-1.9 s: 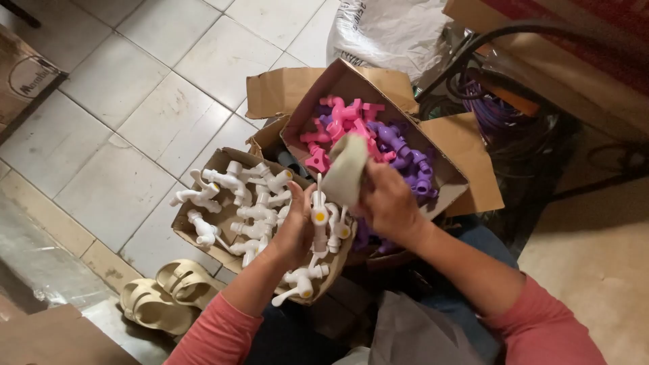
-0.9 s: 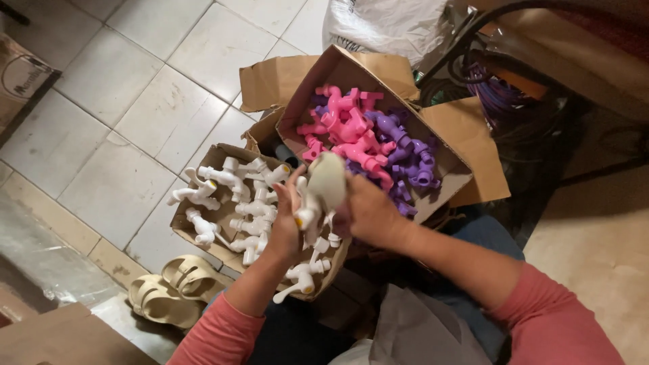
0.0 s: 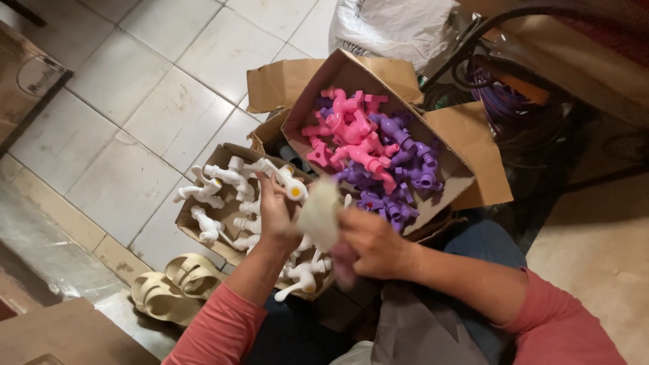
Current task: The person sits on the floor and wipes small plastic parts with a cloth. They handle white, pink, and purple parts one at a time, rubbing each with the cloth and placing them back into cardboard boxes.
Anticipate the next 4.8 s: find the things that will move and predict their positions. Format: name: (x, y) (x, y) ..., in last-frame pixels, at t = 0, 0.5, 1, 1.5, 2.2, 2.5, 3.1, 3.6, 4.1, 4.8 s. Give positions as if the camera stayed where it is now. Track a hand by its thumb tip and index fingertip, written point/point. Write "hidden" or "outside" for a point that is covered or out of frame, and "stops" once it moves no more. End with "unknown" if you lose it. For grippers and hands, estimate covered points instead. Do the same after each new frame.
pale green and pink cloth: (324, 221) (330, 183) (372, 190) (352, 168) (333, 181) (343, 189) (322, 214) (336, 208) (336, 203) (354, 196)
white plastic tap with yellow dot: (289, 186) (308, 168) (318, 187) (338, 215) (330, 218) (322, 196) (313, 180) (310, 183) (311, 185) (295, 184)
left hand: (260, 174)/(283, 166) (270, 186)/(288, 159) (281, 177)/(294, 146) (349, 250)/(326, 168) (330, 213)/(334, 167) (310, 180)/(324, 157) (268, 173)/(301, 160) (274, 176)/(302, 154) (279, 182)/(306, 163) (282, 173)/(285, 157)
right hand: (333, 247)/(344, 243) (334, 218)/(340, 220) (382, 220)/(372, 214) (361, 195)/(370, 192) (341, 208)/(345, 196) (354, 207)/(342, 194) (322, 254)/(331, 252) (344, 246)/(356, 244) (337, 227)/(343, 219) (377, 231)/(364, 217)

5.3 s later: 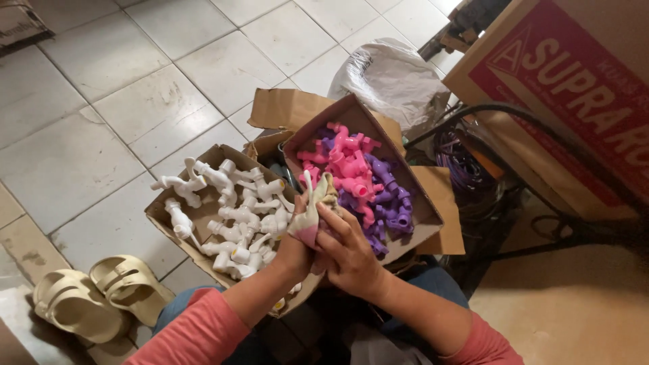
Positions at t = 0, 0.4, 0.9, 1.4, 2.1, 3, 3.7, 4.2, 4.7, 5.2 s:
pale green and pink cloth: (314, 215) (318, 208) (323, 224) (326, 223) (328, 228) (319, 208) (364, 177) (360, 181) (323, 216) (322, 210)
white plastic tap with yellow dot: (307, 195) (309, 207) (229, 185) (184, 181) (217, 176) hidden hidden hidden hidden hidden
white plastic tap with yellow dot: hidden hidden hidden hidden hidden (292, 207) (323, 235) (313, 222) (311, 243) (299, 214)
left hand: (311, 204)/(326, 195) (302, 188)/(312, 176) (262, 198)/(232, 174) (202, 193)/(192, 180) (218, 197)/(218, 195) (307, 232)/(299, 209) (323, 256)/(322, 244) (327, 244)/(326, 233) (318, 259)/(320, 247) (314, 239)/(313, 225)
right hand: (317, 247)/(311, 232) (345, 247)/(326, 213) (339, 234)/(328, 225) (345, 236)/(331, 223) (345, 240)/(330, 227) (340, 241)/(327, 225) (378, 199)/(368, 190) (384, 201)/(371, 191) (342, 235)/(323, 228) (335, 233)/(325, 230)

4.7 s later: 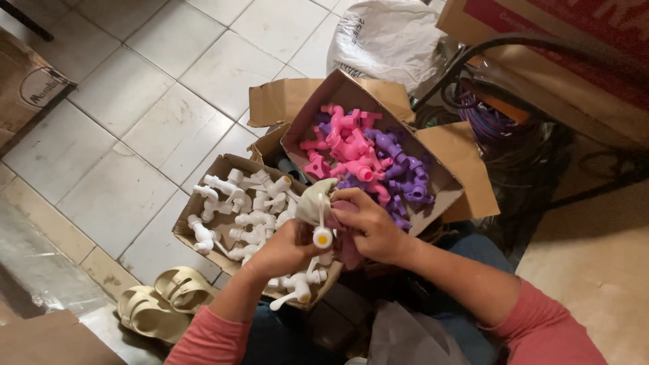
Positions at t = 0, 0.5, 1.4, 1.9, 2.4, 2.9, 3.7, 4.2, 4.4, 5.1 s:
pale green and pink cloth: (324, 205) (325, 198) (329, 194) (318, 193) (317, 199) (337, 208) (322, 212) (332, 196) (326, 212) (338, 189)
white plastic tap with yellow dot: (321, 233) (305, 207) (298, 183) (303, 176) (298, 180) (308, 199) (296, 189) (302, 182) (308, 187) (311, 210)
left hand: (331, 247)/(332, 234) (323, 228)/(322, 214) (293, 187)/(301, 174) (305, 186)/(316, 184) (283, 184)/(315, 189) (296, 191)/(319, 195) (287, 183)/(307, 177) (270, 163)/(308, 189) (287, 182)/(323, 184) (302, 194)/(318, 197)
right hand: (349, 220)/(327, 218) (344, 219)/(333, 218) (341, 205)/(336, 204) (330, 220)/(322, 216) (327, 225)/(320, 229) (339, 214)/(332, 216) (318, 240)/(311, 234) (331, 223)/(329, 216) (316, 238)/(311, 236) (342, 205)/(322, 187)

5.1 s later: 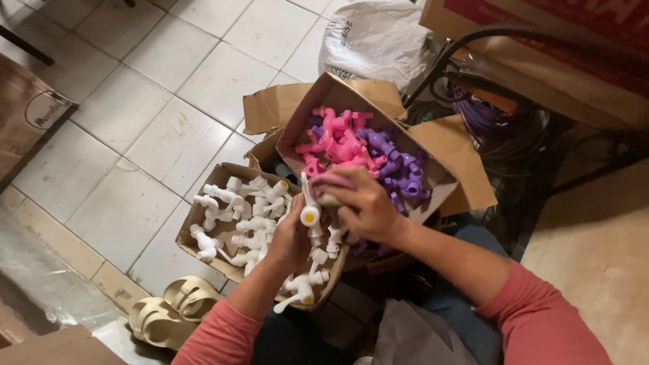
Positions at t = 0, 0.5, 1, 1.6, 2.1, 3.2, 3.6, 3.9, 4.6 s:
pale green and pink cloth: (333, 188) (335, 189) (341, 180) (338, 185) (333, 228) (327, 206) (345, 177) (349, 168) (339, 178)
white plastic tap with yellow dot: (309, 211) (319, 225) (326, 226) (334, 240) hidden (340, 240) (346, 228) (339, 216) (273, 180)
left hand: (300, 195)/(316, 197) (310, 200)/(322, 202) (321, 207)/(332, 209) (330, 219)/(340, 222) (336, 220)/(346, 223) (330, 227)/(341, 225) (328, 216)/(341, 204) (329, 215)/(340, 207) (270, 184)/(286, 172)
right hand: (338, 203)/(317, 186) (339, 205)/(323, 196) (345, 189)/(330, 189) (350, 197)/(332, 206) (350, 234)/(347, 259) (325, 233)/(332, 242) (349, 191)/(348, 200) (359, 177)/(344, 181) (339, 186)/(326, 183)

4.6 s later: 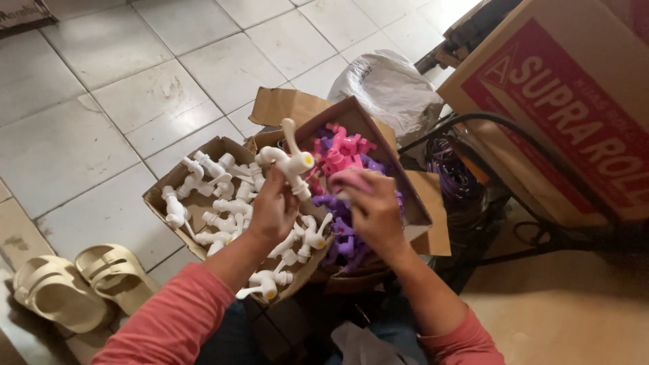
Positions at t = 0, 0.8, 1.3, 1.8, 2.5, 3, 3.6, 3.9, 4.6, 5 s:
pale green and pink cloth: (349, 185) (332, 222) (325, 246) (320, 243) (321, 241) (343, 182) (334, 195) (345, 184) (346, 199) (344, 194)
white plastic tap with yellow dot: (291, 164) (294, 199) (315, 206) (202, 205) (209, 211) stops
white plastic lever tap: (174, 209) (174, 209) (174, 209) (174, 209) (166, 169) (316, 184) (317, 180) (314, 180) (319, 192) (327, 220)
left hand: (274, 170)/(292, 165) (280, 172)/(306, 188) (310, 177)/(314, 165) (235, 174)/(218, 180) (183, 190)/(173, 187) (305, 209)/(313, 177) (314, 214)/(317, 162) (314, 217)/(325, 176) (321, 202)/(324, 169) (324, 226)/(327, 177)
right hand: (346, 192)/(336, 185) (343, 215)/(329, 197) (324, 223)/(313, 212) (330, 241)/(306, 227) (330, 246)/(309, 233) (348, 205)/(342, 197) (328, 222)/(320, 211) (346, 198)/(338, 187) (346, 207)/(330, 184) (355, 207)/(334, 202)

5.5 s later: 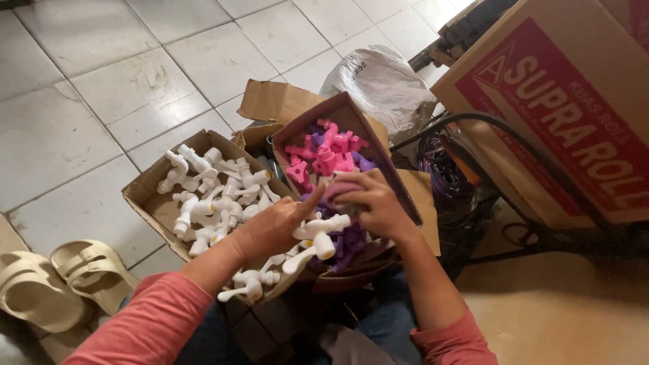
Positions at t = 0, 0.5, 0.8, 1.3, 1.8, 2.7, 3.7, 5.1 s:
pale green and pink cloth: (343, 193) (346, 175) (349, 205) (344, 193) (336, 194) (312, 191) (316, 193) (295, 204)
white plastic lever tap: (319, 233) (306, 206) (310, 189) (310, 183) (297, 164) (296, 166) (306, 164) (298, 164)
left hand: (310, 234)/(317, 188) (309, 223)/(305, 166) (315, 206)/(312, 170) (321, 209)/(304, 166) (293, 186)/(305, 188) (298, 188)/(309, 175) (292, 172)/(328, 170) (281, 160)/(312, 167)
right hand: (355, 198)/(334, 202) (359, 201)/(342, 184) (372, 207)/(367, 194) (347, 201)/(362, 180) (347, 191)/(342, 183) (297, 208)/(302, 183) (314, 207)/(324, 181) (300, 232)/(290, 202)

